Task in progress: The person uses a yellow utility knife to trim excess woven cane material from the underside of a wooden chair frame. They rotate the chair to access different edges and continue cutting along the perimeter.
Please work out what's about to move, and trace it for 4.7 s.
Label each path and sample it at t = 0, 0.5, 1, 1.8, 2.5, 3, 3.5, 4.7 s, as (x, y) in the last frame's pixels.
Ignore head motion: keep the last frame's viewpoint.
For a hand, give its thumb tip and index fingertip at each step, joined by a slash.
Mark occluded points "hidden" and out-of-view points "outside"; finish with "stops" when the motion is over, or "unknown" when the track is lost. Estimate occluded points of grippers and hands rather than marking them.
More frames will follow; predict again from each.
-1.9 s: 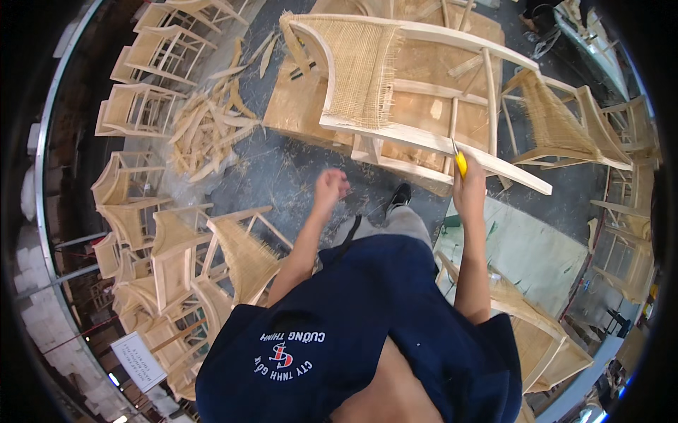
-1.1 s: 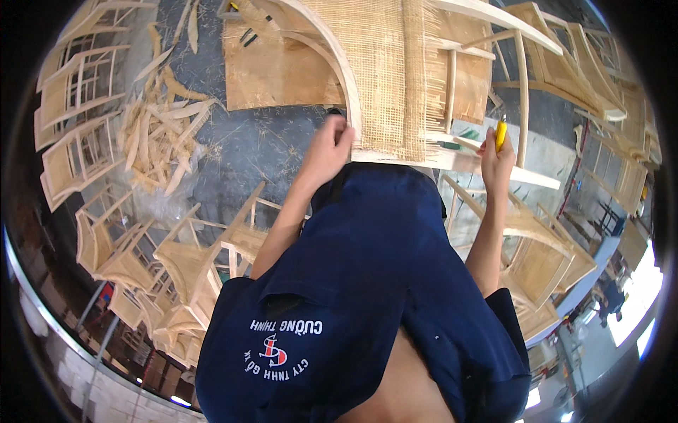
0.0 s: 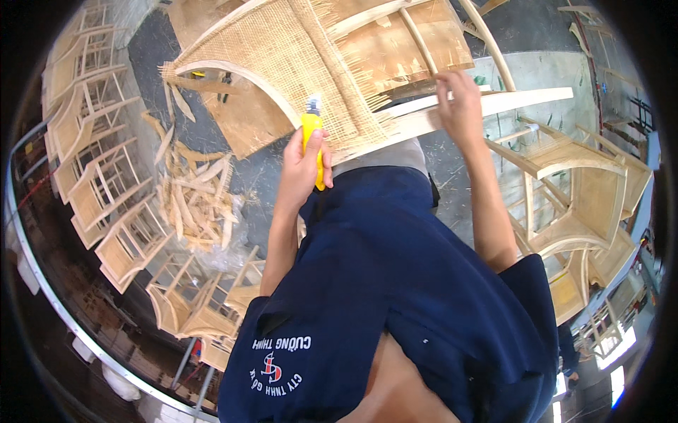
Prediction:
yellow utility knife: (312, 140) (307, 141) (296, 150) (293, 133) (277, 116) (315, 132) (322, 147) (326, 125)
left hand: (315, 129)/(328, 136) (315, 143)/(320, 147) (296, 135)/(318, 145) (291, 150)/(305, 126) (274, 121)/(289, 124) (316, 140)/(316, 143) (324, 150)/(323, 146) (331, 131)/(324, 128)
right hand: (439, 84)/(437, 77) (450, 76)/(453, 74) (447, 76)/(451, 76) (449, 77)/(451, 77) (450, 76)/(453, 77) (450, 78)/(453, 80) (448, 86)/(451, 86) (454, 87)/(491, 92)

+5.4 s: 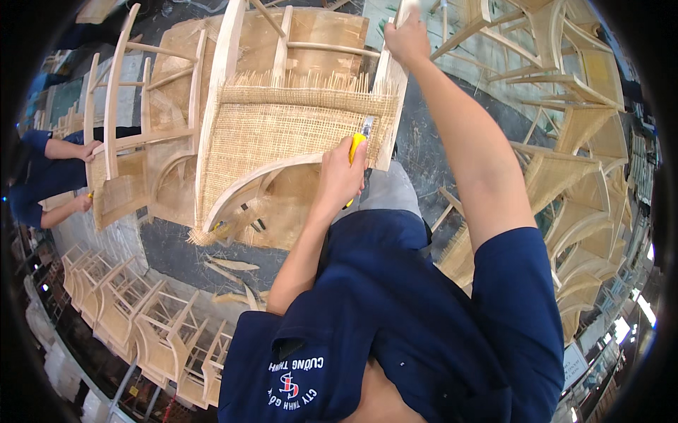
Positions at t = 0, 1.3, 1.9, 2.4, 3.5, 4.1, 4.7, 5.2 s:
yellow utility knife: (357, 148) (358, 150) (362, 147) (361, 151) (350, 167) (318, 154) (367, 160) (356, 164)
left hand: (367, 143)/(362, 159) (371, 140)/(360, 158) (374, 145)/(360, 151) (370, 151)/(356, 158) (357, 173)/(341, 174) (330, 154)/(317, 166) (383, 154)/(361, 151) (369, 155)/(354, 159)
right hand: (389, 23)/(416, 8) (388, 24)/(417, 8) (394, 22)/(423, 6) (391, 22)/(419, 6) (388, 19)/(419, 3) (400, 20)/(428, 3) (375, 26)/(407, 3) (375, 32)/(408, 4)

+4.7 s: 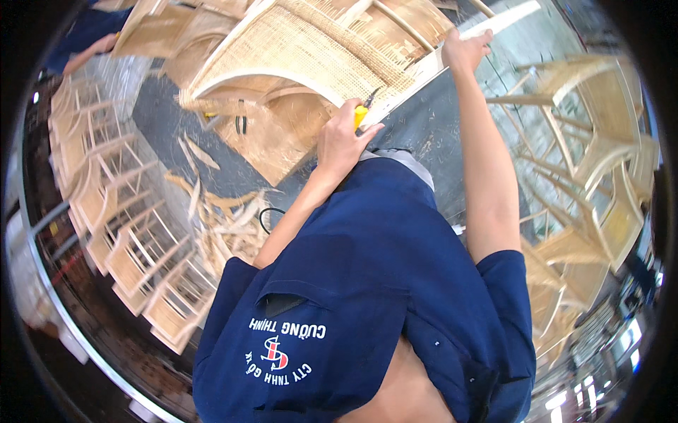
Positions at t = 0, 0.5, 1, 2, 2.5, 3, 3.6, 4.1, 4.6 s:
yellow utility knife: (360, 115) (350, 114) (322, 87) (387, 71) (386, 98) (382, 101) (379, 98) (379, 97) (357, 39)
wooden chair with woven cane panels: (344, 42) (340, 44) (344, 49) (358, 44) (359, 43) (359, 45) (352, 38) (346, 37) (346, 28)
left hand: (378, 119)/(361, 105) (366, 113)/(352, 109) (350, 87)/(338, 87) (367, 123)/(360, 127) (369, 123)/(364, 133) (373, 124)/(370, 130) (374, 126)/(371, 131) (380, 133)/(378, 141) (345, 98)/(341, 97)
right hand: (453, 30)/(494, 34) (450, 35)/(496, 36) (419, 60)/(426, 31) (392, 84)/(382, 74) (396, 104)/(394, 94) (392, 105)/(383, 96) (390, 102)/(378, 94) (388, 100)/(378, 93) (373, 52)/(339, 32)

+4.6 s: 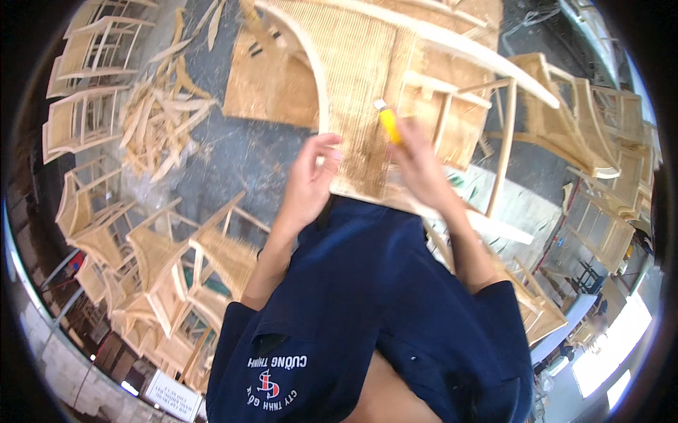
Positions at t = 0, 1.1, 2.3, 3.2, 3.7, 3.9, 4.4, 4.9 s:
yellow utility knife: (391, 127) (376, 73) (374, 69) (368, 81) (367, 92) (363, 102) (364, 125) (366, 130)
left hand: (328, 152)/(329, 144) (387, 56)/(388, 71) (397, 50)/(384, 65) (388, 60)/(376, 78) (387, 73)/(374, 86) (383, 81)/(370, 94) (377, 106)/(368, 117) (379, 117)/(368, 127)
right hand: (387, 147)/(390, 106) (406, 13)/(409, 20) (408, 16)/(411, 21) (406, 12)/(409, 20) (406, 14)/(411, 23) (406, 12)/(413, 21) stops

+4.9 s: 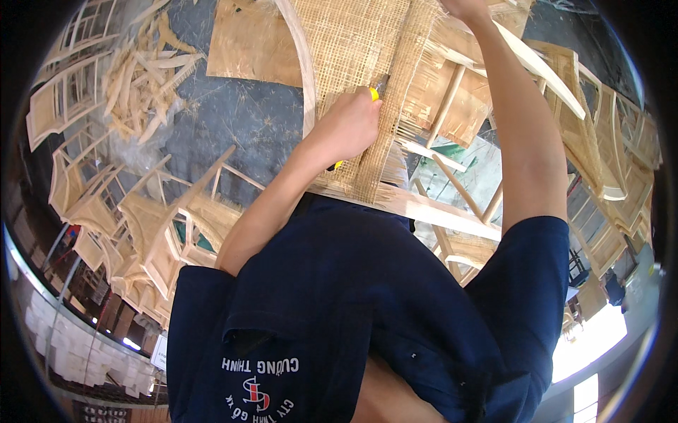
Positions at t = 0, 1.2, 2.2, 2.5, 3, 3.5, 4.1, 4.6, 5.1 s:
yellow utility knife: (362, 116) (352, 161) (339, 190) (340, 183) (301, 158) (310, 155) (325, 173) (333, 176) (339, 177)
wooden chair with woven cane panels: (397, 90) (394, 108) (388, 104) (376, 130) stops
strip of excess woven cane: (400, 97) (400, 97) (400, 97) (400, 97) (403, 99) (404, 108) (401, 115) (401, 119) (402, 123)
left hand: (379, 103)/(366, 111) (360, 166)/(347, 170) (342, 199)/(328, 201) (333, 192)/(320, 195) (317, 160)/(302, 165) (321, 159)/(313, 161) (333, 181)/(321, 175) (339, 185)/(326, 179) (343, 185)/(328, 183)
right hand: outside outside outside (454, 32)/(466, 20) (374, 160)/(385, 150) (380, 173)/(395, 161) (373, 181)/(410, 160) stops

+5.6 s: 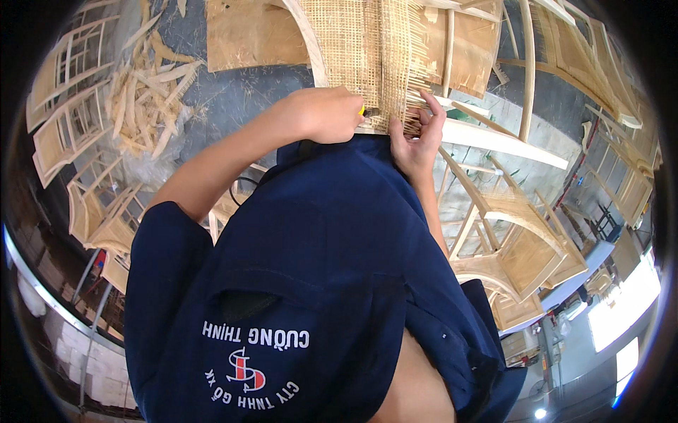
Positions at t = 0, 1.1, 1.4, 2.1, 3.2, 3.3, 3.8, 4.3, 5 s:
yellow utility knife: (360, 111) (365, 113) (346, 100) (282, 56) (290, 80) (294, 95) (372, 180) (390, 130) (391, 17)
wooden chair with woven cane panels: (386, 48) (386, 48) (386, 48) (386, 8) (381, 8) (381, 8) (381, 8) (387, 2) outside
strip of excess woven cane: (405, 58) (461, 46) (466, 40) hidden hidden hidden hidden hidden hidden
left hand: (361, 119)/(339, 120) (371, 121)/(371, 104) (356, 107)/(350, 105) (306, 40)/(296, 47) (289, 71)/(296, 67) (296, 89)/(305, 84) (353, 19)/outside outside outside
right hand: (393, 116)/(424, 92) (485, 119)/(502, 89) (494, 112)/(521, 95) (372, 64)/(388, 53) (300, 102)/(309, 72) (288, 111)/(299, 83) (351, 172)/(364, 166) (373, 123)/(398, 121) (384, 27)/(401, 21)

